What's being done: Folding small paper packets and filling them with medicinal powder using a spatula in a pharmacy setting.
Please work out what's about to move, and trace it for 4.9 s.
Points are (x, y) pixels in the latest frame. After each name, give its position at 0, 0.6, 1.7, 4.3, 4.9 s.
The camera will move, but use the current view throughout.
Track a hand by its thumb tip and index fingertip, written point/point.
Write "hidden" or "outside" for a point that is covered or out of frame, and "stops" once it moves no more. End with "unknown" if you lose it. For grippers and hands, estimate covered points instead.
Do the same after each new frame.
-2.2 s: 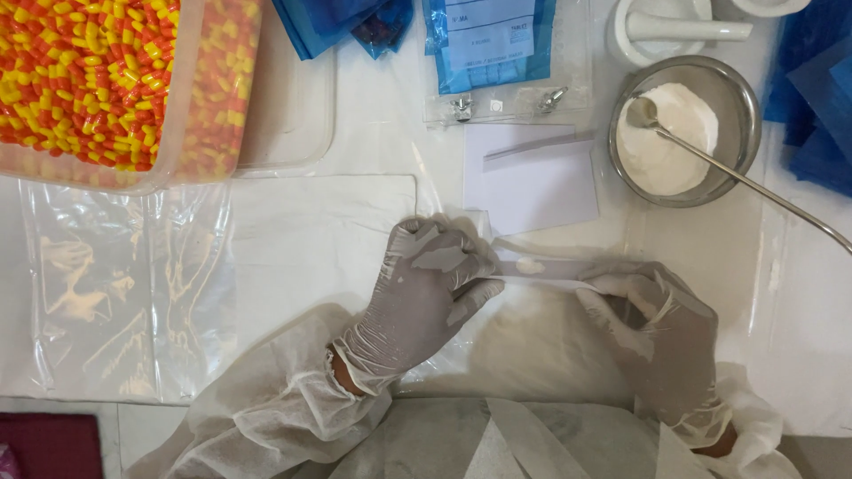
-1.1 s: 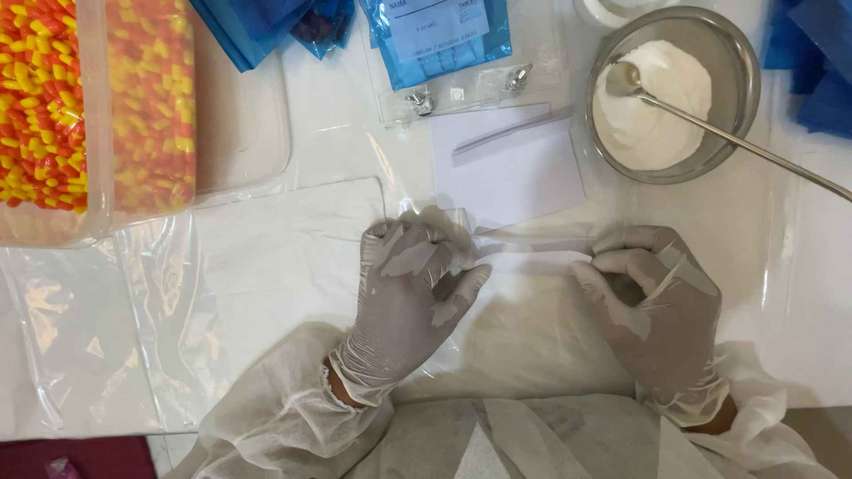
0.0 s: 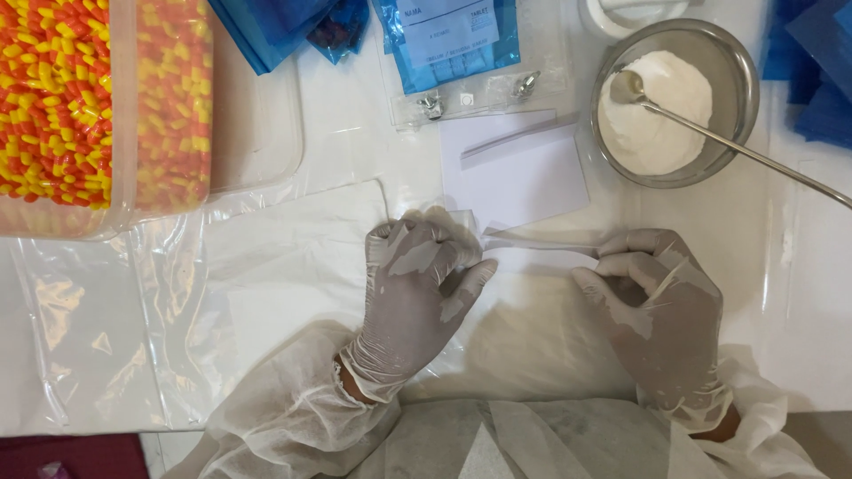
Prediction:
small white paper powder packet: (539, 250) (538, 250) (537, 252) (532, 262) (531, 274)
left hand: (489, 261)/(465, 261) (488, 255)/(464, 262) (432, 229)/(423, 271) (443, 221)/(425, 238) (441, 236)/(429, 249)
right hand: (579, 277)/(590, 279) (579, 262)/(587, 281) (585, 266)/(577, 265) (623, 247)/(624, 248) (545, 277)/(547, 259)

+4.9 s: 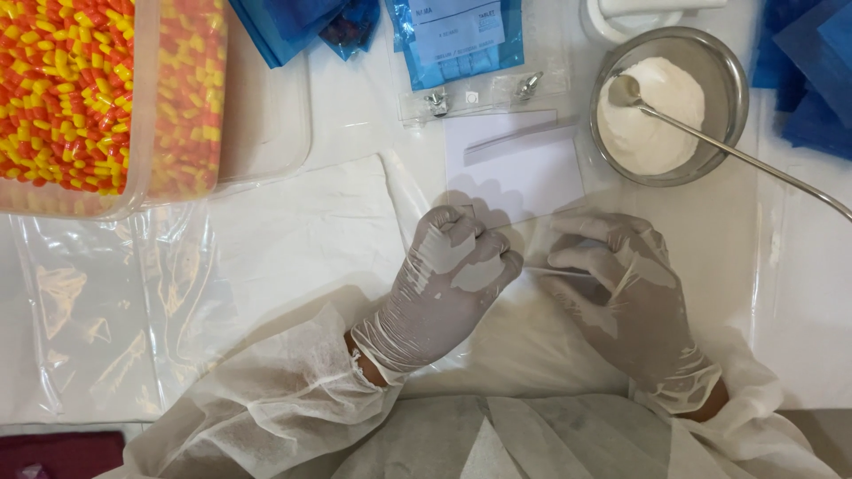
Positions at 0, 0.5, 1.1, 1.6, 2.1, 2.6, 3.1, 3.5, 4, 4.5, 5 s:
left hand: (453, 229)/(439, 242) (464, 231)/(439, 271) (476, 231)/(447, 272) (483, 243)/(442, 276) (456, 258)/(463, 240) (478, 256)/(461, 261) (479, 244)/(463, 268) (473, 230)/(456, 257) (473, 228)/(472, 245) (477, 224)/(462, 254) (474, 243)/(439, 276)
right hand: (549, 274)/(551, 257) (562, 292)/(544, 273) (568, 309)/(544, 283) (566, 295)/(548, 274) (564, 288)/(553, 269) (569, 297)/(550, 283) (573, 302)/(549, 287) (574, 294)/(554, 278) (594, 307)/(582, 267) (558, 316)/(549, 271) (585, 302)/(575, 271)

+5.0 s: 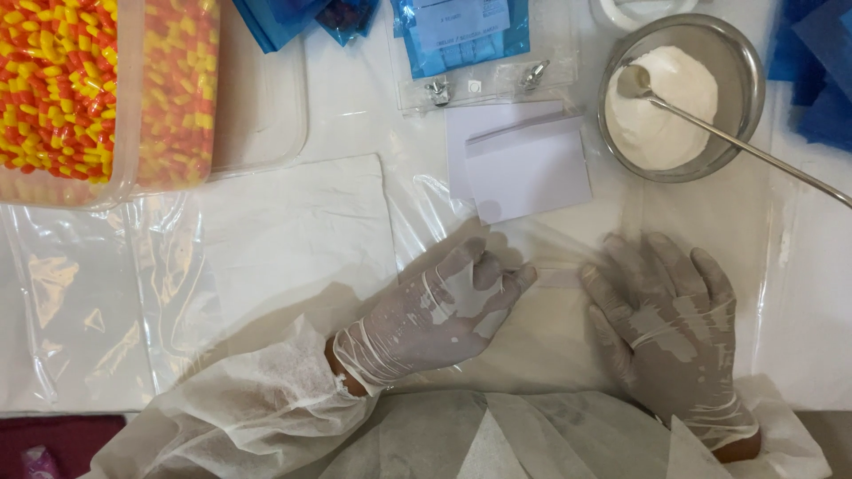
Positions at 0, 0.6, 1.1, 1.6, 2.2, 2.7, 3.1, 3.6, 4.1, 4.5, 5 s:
small white paper powder packet: (547, 277) (545, 279) (545, 281) (549, 279) (555, 281) (578, 266) (576, 215) (570, 203) (572, 192) (578, 188) (566, 187)
left hand: (479, 240)/(442, 274) (448, 230)/(448, 261) (478, 292)/(495, 268) (477, 219)/(459, 249) (478, 232)/(467, 230) (542, 271)/(533, 277) (559, 245)/(557, 225) (531, 246)/(551, 229) (548, 251)/(555, 237) (540, 233)/(531, 234) (524, 223)/(523, 221)
right hand: (594, 303)/(583, 270) (599, 304)/(589, 274) (596, 317)/(588, 280) (595, 310)/(588, 277) (601, 299)/(595, 274) (675, 300)/(673, 276) (584, 209)/(574, 234) (573, 186)/(589, 231) (571, 195)/(588, 230) (571, 198)/(573, 214) (577, 187)/(571, 221)

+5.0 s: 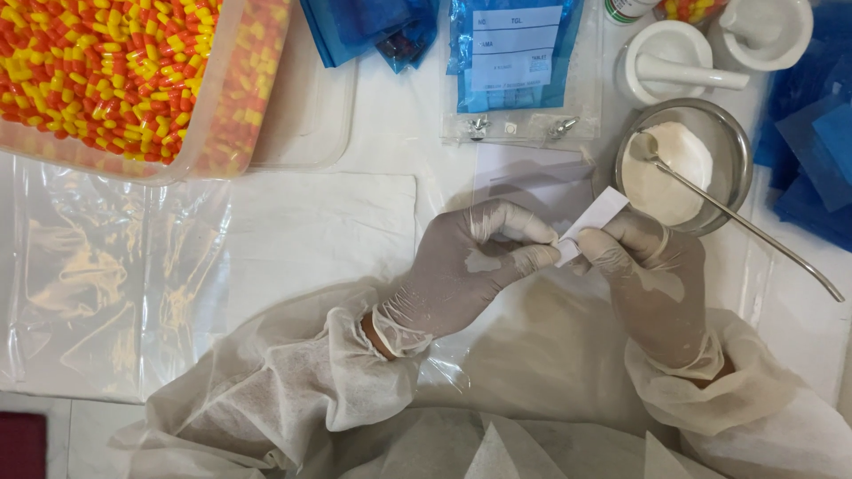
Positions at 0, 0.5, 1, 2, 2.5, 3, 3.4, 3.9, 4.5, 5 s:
small white paper powder packet: (587, 226) (584, 231) (581, 231) (570, 259) (548, 255) (544, 242) (553, 256) (557, 271) (560, 256) (562, 248)
left hand: (553, 252)/(551, 250) (549, 253)/(553, 244) (548, 255)/(550, 255) (548, 276)/(526, 293) (531, 256)/(517, 282) (546, 262)/(524, 276) (540, 268)/(540, 268) (553, 285)/(538, 295) (555, 277)/(559, 238) (549, 265)/(558, 237)
right hand: (592, 228)/(582, 258) (572, 247)/(580, 254) (570, 248)/(576, 253) (566, 238)/(592, 245) (560, 250)/(562, 252) (571, 252)/(559, 237) (567, 260)/(573, 273) (596, 286)/(584, 293) (573, 240)/(571, 263) (561, 255)/(580, 224)

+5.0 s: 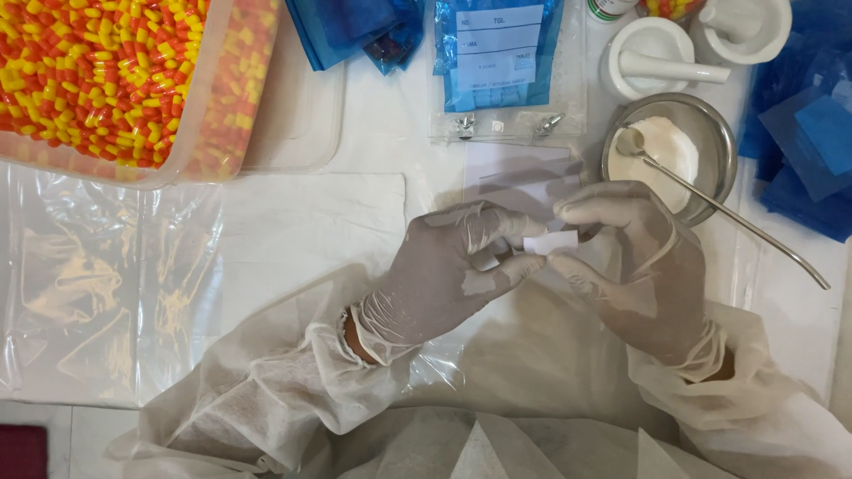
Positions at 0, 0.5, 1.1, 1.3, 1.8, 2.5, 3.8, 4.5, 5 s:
left hand: (538, 259)/(545, 231) (538, 261)/(546, 232) (538, 254)/(543, 230) (541, 254)/(553, 232) (544, 254)/(554, 231) (539, 244)/(547, 216) (538, 240)/(547, 225) (540, 245)/(550, 228) (541, 249)/(547, 224)
right hand: (550, 250)/(567, 218) (556, 246)/(566, 230) (581, 236)/(579, 212) (573, 238)/(574, 216) (570, 235)/(571, 216) (572, 242)/(574, 222) (577, 239)/(576, 233) (580, 243)/(574, 240) (568, 240)/(574, 247)

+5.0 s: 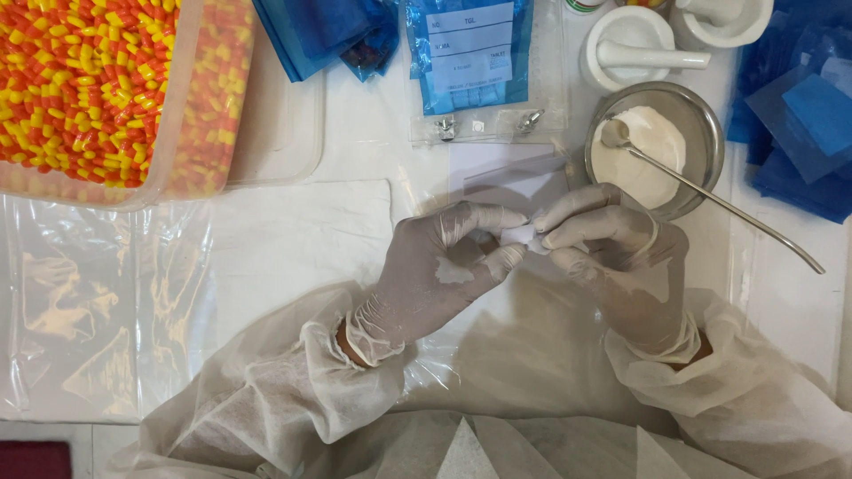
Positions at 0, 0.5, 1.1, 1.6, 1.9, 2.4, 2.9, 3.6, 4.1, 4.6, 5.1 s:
right hand: (547, 239)/(553, 247) (548, 242)/(551, 250) (556, 256)/(550, 250) (555, 241)/(552, 239) (550, 241)/(547, 245) (546, 241)/(543, 244) (549, 236)/(547, 239) (545, 238)/(542, 243) (544, 239)/(543, 230) (537, 236)/(536, 242) (544, 235)/(534, 243)

